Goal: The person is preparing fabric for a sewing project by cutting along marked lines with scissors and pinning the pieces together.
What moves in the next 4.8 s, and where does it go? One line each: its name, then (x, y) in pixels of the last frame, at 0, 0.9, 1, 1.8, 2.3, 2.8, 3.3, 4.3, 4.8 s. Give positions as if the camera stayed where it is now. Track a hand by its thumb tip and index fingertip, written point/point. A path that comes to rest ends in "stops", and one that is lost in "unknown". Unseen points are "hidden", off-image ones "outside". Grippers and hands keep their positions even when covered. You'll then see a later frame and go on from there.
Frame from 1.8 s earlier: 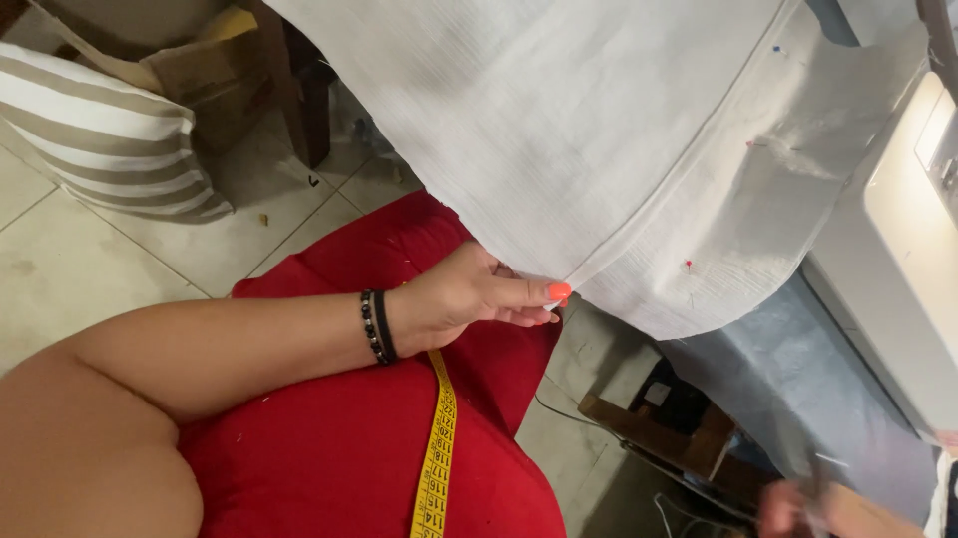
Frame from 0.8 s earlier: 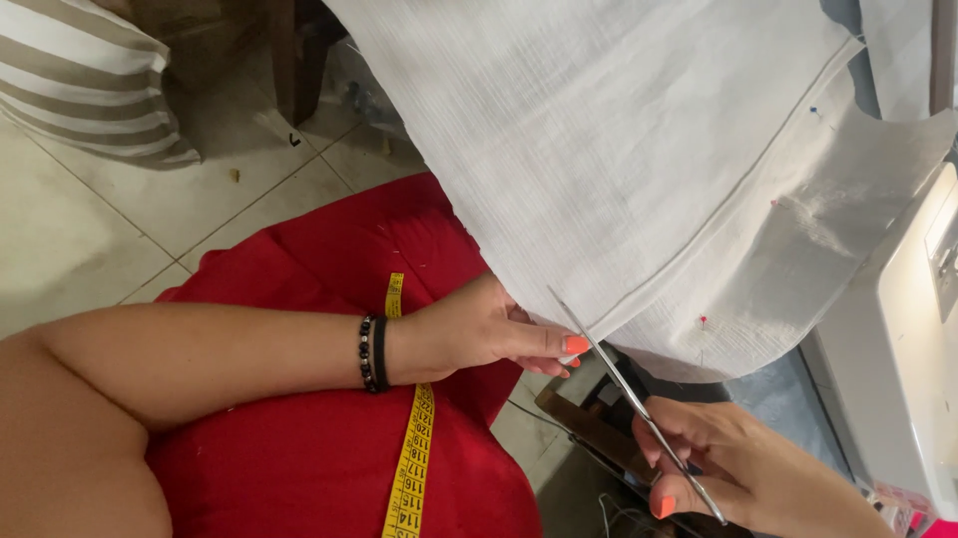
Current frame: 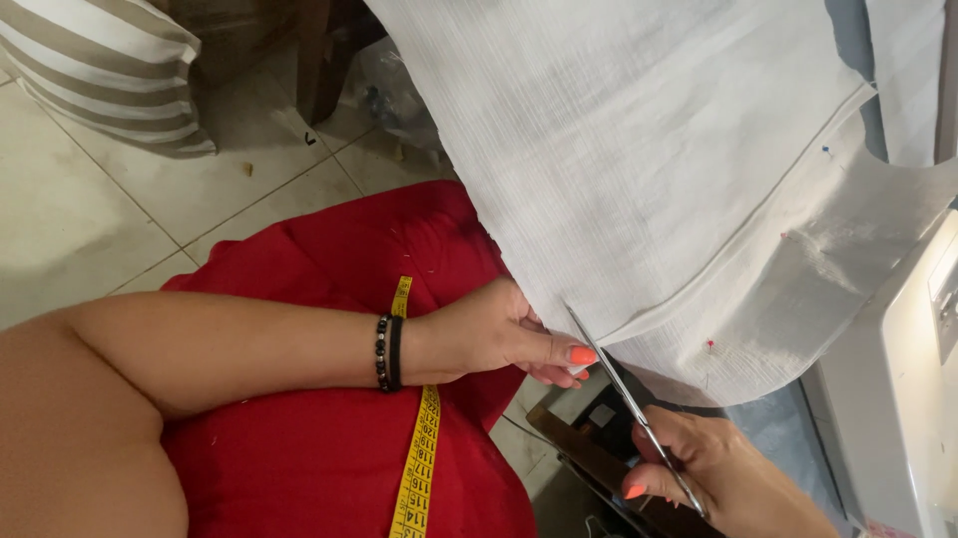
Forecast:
metal scissors: (630, 403) (681, 416) (666, 415) (607, 380) (598, 373) (594, 357) (590, 336) (536, 290) (533, 273)
white hemmed fabric panel: (614, 142) (624, 136) (612, 123) (613, 121) (611, 115) (604, 100) (605, 81) (601, 44) (595, 36)
left hand: (585, 359)/(597, 351) (543, 280)/(534, 283) (541, 281)/(540, 260) (544, 325)/(562, 302) (535, 328)/(558, 306) (533, 339)/(553, 319) (528, 341)/(556, 310) (468, 239)/(496, 207) (456, 235)/(486, 209)
right hand: (627, 474)/(661, 471) (725, 497)/(716, 503) (693, 490)/(702, 490) (597, 450)/(625, 447) (585, 448)/(622, 438) (582, 426)/(614, 431) (573, 400)/(612, 408) (524, 354)/(575, 371) (513, 347)/(567, 358)

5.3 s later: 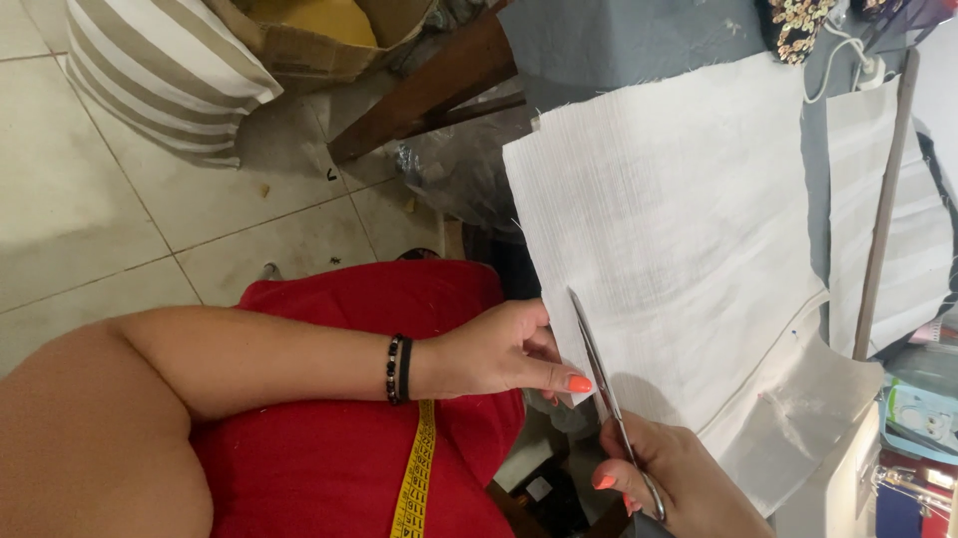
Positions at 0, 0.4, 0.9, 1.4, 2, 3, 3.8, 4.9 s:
metal scissors: (609, 400) (600, 369) (602, 366) (589, 329) (587, 288) (531, 437) (539, 450) (557, 493)
white hemmed fabric panel: (674, 242) (676, 248) (675, 249) (676, 254) (681, 259) (689, 265) (689, 265) (706, 290)
narrow white fabric strip: hidden (561, 357) (564, 360) (567, 343) (558, 314) (493, 334) (461, 360) (461, 360)
left hand: (581, 390)/(589, 364) (577, 401)/(578, 369) (569, 406)/(562, 367) (578, 407)/(591, 389) (584, 415)/(550, 412) (503, 365)/(477, 358) (548, 227)/(546, 178) (587, 133)/(578, 113)
right hand: (604, 459)/(630, 474) (608, 435)/(592, 435) (594, 425)/(614, 443) (578, 389)/(609, 410) (573, 347)/(605, 374) (519, 500)/(538, 490) (491, 477)/(506, 488) (526, 470)/(544, 489)

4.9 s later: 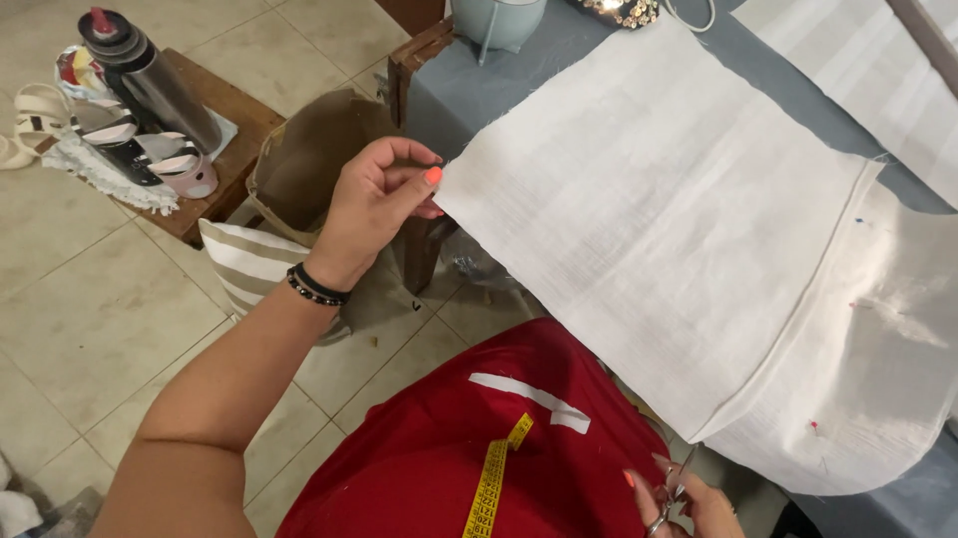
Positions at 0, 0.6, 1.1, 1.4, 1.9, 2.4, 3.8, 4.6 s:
metal scissors: (672, 490) (758, 500) (774, 463) (838, 490) outside (765, 525) outside outside
white hemmed fabric panel: (659, 224) (634, 220) (658, 231) (670, 229) (687, 234) (679, 232) (649, 224) (649, 224)
left hand: (438, 175)/(434, 166) (448, 179)/(433, 145) (569, 346)/(582, 327) (695, 379)/(737, 378) (721, 340)/(750, 318) (697, 390)/(739, 389) (713, 431)/(737, 439) (730, 445)/(747, 446)
right hand: (626, 475)/(659, 492) (679, 467)/(705, 460) (697, 457)/(695, 450) (735, 485)/(733, 460) (706, 527)/(705, 512) (685, 526)/(687, 514) (697, 482)/(721, 501) (690, 492)/(719, 496)

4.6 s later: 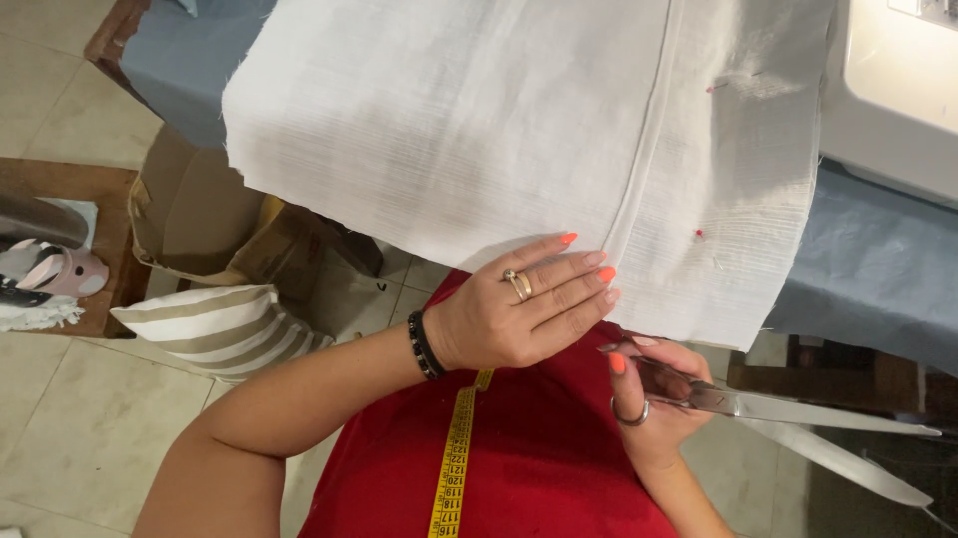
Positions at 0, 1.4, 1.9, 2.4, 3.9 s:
metal scissors: (721, 400) hidden hidden (720, 409) (704, 358)
white hemmed fabric panel: (449, 105) (449, 105) (449, 105) (449, 105) (489, 157)

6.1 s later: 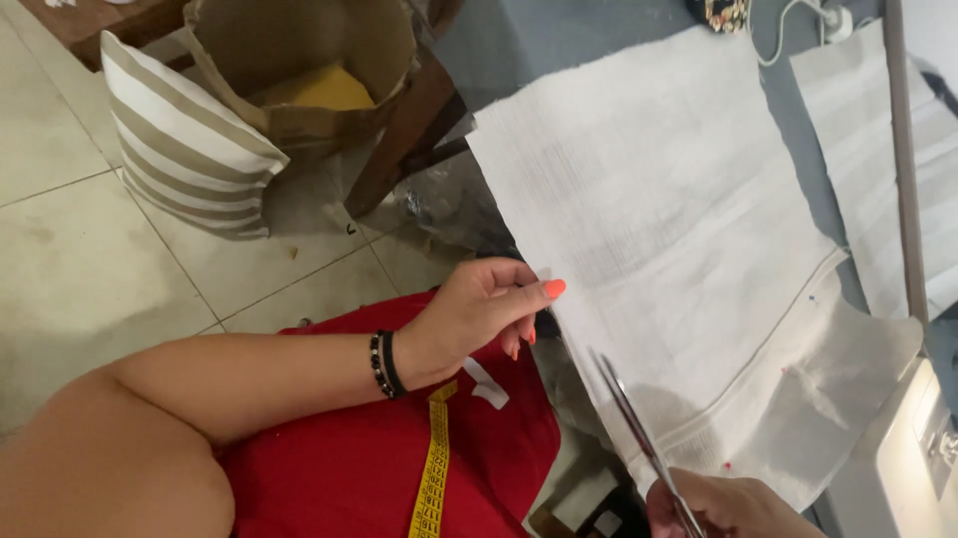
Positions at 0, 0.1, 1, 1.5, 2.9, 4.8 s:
metal scissors: (654, 460) (687, 420) (800, 401) (759, 448) outside hidden
white hemmed fabric panel: (659, 232) (662, 234) (716, 256) (721, 290) (723, 278) hidden
left hand: (561, 290)/(538, 319) (542, 265)/(535, 287) (696, 139)/(640, 91) (793, 176)/(818, 158) (767, 322)/(765, 320) outside
right hand: (648, 536)/(671, 535) (633, 492)/(690, 491) (689, 396)/(728, 409) (616, 442)/(668, 453) (650, 504)/(658, 511) unknown

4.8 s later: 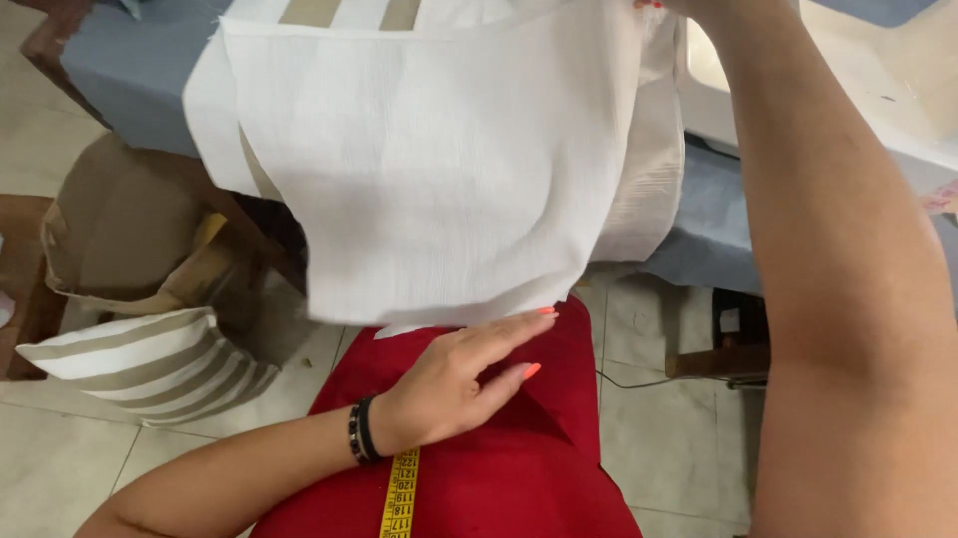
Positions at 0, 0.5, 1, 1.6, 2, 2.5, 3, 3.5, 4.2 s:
metal scissors: hidden hidden (685, 133) (565, 361) (653, 371) (906, 248) (764, 251) stops
white hemmed fabric panel: hidden (435, 143) (424, 148) (455, 181) (451, 163) (421, 223) (400, 217) (422, 282) (272, 339)
left hand: (528, 372)/(550, 318) (508, 321)/(516, 310) (529, 360)/(532, 344) (564, 310)/(548, 283) (553, 314)/(560, 279) (457, 423)/(474, 431) (421, 458)/(400, 452) (388, 247)/(375, 146) (394, 244)/(390, 240)

